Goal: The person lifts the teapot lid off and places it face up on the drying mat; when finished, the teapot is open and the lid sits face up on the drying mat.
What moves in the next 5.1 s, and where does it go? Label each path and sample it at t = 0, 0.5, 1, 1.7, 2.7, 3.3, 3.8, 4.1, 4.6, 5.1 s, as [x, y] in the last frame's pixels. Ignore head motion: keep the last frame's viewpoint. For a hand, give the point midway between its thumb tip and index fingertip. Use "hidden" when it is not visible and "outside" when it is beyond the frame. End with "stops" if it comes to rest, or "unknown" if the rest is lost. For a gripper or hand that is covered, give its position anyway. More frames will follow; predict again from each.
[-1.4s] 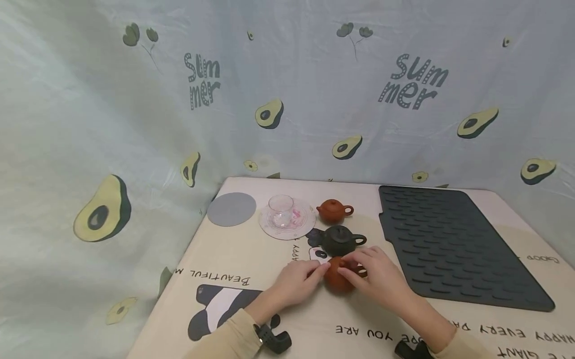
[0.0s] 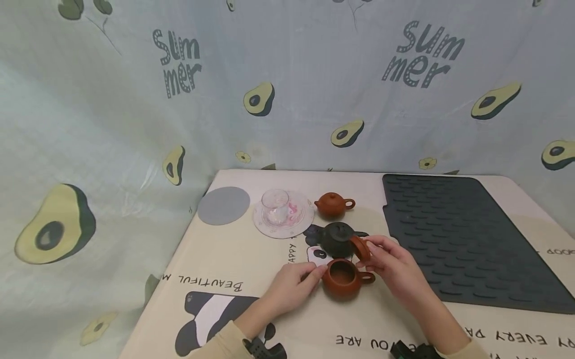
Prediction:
red-brown clay teapot lid: [360, 248] [371, 241] [375, 237] [388, 238] [455, 231] [497, 220] [509, 222] stops
right hand: [360, 243] [376, 237] [386, 234] [389, 229] [447, 229] [495, 222] [511, 224] [509, 224] [510, 223] [499, 209]

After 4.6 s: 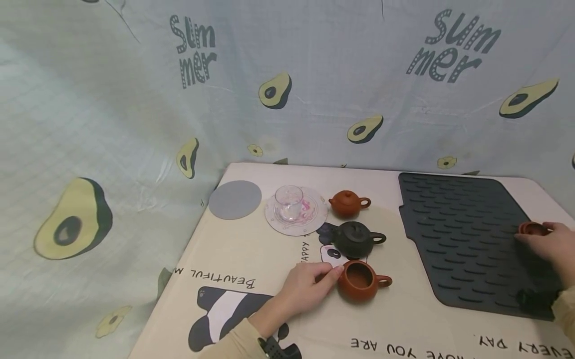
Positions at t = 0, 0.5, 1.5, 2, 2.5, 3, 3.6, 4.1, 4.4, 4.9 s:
black clay teapot lid: [354, 231] [354, 231] [354, 231] [353, 233] [354, 233] [354, 233] [359, 227] [372, 221] [375, 220] [388, 215]
left hand: [330, 278] [328, 269] [326, 227] [330, 232] stops
right hand: [536, 231] [526, 215] [378, 215] [351, 231] [352, 231] [353, 232] [359, 224] [369, 216] [374, 215] [385, 207]

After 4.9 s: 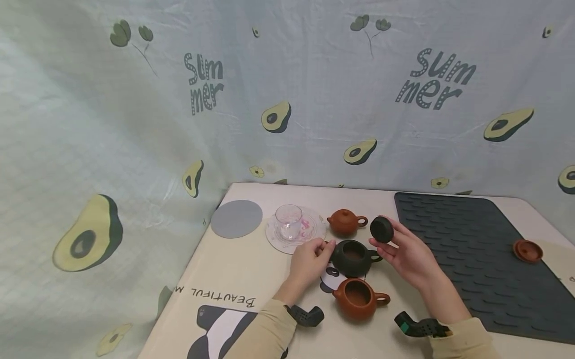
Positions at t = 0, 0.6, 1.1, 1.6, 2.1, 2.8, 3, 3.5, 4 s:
black clay teapot lid: [382, 229] [387, 224] [396, 219] [425, 224] [442, 226] [483, 229] [482, 229] [477, 233] [478, 238]
right hand: [379, 223] [390, 218] [395, 214] [414, 216] [430, 219] [482, 228] [482, 227] [476, 232] [477, 236]

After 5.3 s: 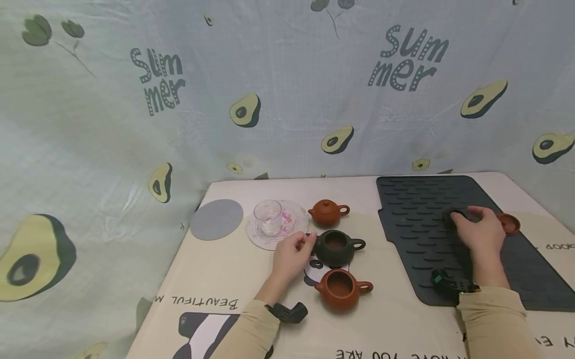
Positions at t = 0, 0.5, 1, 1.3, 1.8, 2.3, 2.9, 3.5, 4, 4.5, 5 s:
red-brown clay teapot lid: [325, 206] [325, 206] [325, 206] [325, 206] [325, 208] [322, 208] [322, 208] [322, 208] [322, 207] [328, 208] [343, 212]
left hand: [310, 241] [308, 237] [309, 226] [307, 216] stops
right hand: [462, 210] [434, 186] [362, 199] [342, 207] [324, 205] [320, 206] [319, 208] [319, 206] [320, 205] [328, 204] [344, 206]

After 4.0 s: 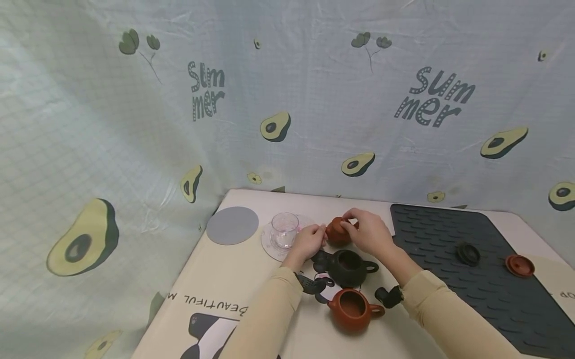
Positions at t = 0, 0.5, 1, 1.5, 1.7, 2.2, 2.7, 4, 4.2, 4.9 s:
red-brown clay teapot lid: [341, 223] [346, 226] [361, 231] [376, 232] [382, 234] [403, 228] [418, 225] [438, 238] [435, 241] [431, 245]
right hand: [339, 222] [348, 221] [362, 225] [378, 228] [384, 229] [406, 224] [424, 221] [431, 236] [430, 241] [425, 246]

